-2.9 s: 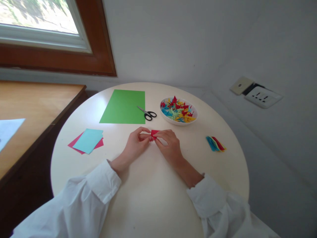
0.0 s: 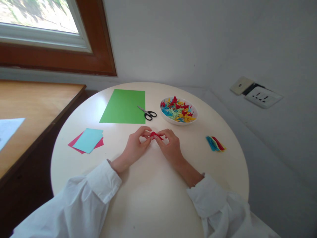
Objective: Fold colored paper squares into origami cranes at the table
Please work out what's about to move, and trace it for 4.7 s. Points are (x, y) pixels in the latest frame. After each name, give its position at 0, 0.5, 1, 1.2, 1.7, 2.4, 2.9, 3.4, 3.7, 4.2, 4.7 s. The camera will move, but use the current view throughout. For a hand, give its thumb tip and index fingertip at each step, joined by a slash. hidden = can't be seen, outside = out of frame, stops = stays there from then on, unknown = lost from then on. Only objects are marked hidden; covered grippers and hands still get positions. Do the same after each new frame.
folded red origami paper: (155, 135) (154, 135) (154, 136) (153, 137) (154, 135) (150, 137) (150, 141) (150, 144) (149, 145) (147, 148) (148, 147)
left hand: (152, 138)/(152, 132) (151, 137)/(152, 133) (154, 137)/(153, 133) (152, 136)/(152, 134) (154, 139)/(153, 129) (148, 139)/(150, 137) (148, 141)/(148, 141) (148, 145)/(147, 144) (146, 145)/(145, 145) stops
right hand: (156, 136)/(157, 137) (155, 137)/(156, 137) (155, 137)/(156, 138) (155, 137)/(154, 139) (157, 135)/(158, 138) (149, 141)/(155, 135) (148, 144)/(150, 140) (150, 144)/(151, 143) (145, 146)/(150, 143) (146, 145)/(150, 146) (146, 145)/(150, 146)

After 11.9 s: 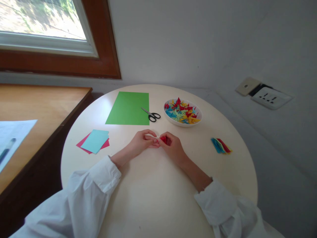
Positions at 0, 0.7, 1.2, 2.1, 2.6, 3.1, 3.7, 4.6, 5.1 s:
folded red origami paper: (160, 140) (160, 140) (160, 140) (158, 138) (158, 136) (157, 134) (155, 137) (154, 138) (154, 140)
left hand: (161, 140)/(156, 137) (159, 141)/(157, 136) (160, 141)/(156, 137) (160, 139)/(156, 136) (156, 138)/(155, 135) (155, 137)/(155, 134) (159, 139)/(158, 137) (153, 139)/(154, 139) (153, 140)/(153, 141)

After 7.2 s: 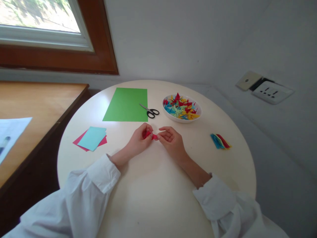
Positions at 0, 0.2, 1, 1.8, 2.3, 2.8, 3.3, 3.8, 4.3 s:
left hand: (152, 136)/(152, 133) (151, 136)/(151, 133) (154, 138)/(154, 135) (154, 138)/(158, 132) (154, 139)/(158, 133) (157, 137)/(159, 133) (156, 137)/(158, 135) (155, 132)/(153, 134) (153, 134)/(152, 132)

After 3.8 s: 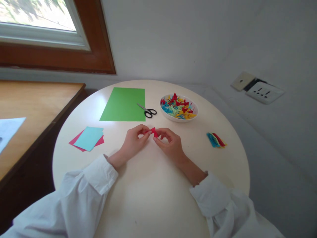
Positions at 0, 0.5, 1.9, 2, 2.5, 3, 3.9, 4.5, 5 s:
right hand: (155, 138)/(154, 132) (157, 137)/(153, 134) (157, 134)/(161, 124) (157, 134)/(161, 124) (156, 135)/(161, 125) (157, 134)/(160, 125) (160, 131)/(159, 131) (156, 134)/(155, 134) (157, 132)/(157, 135)

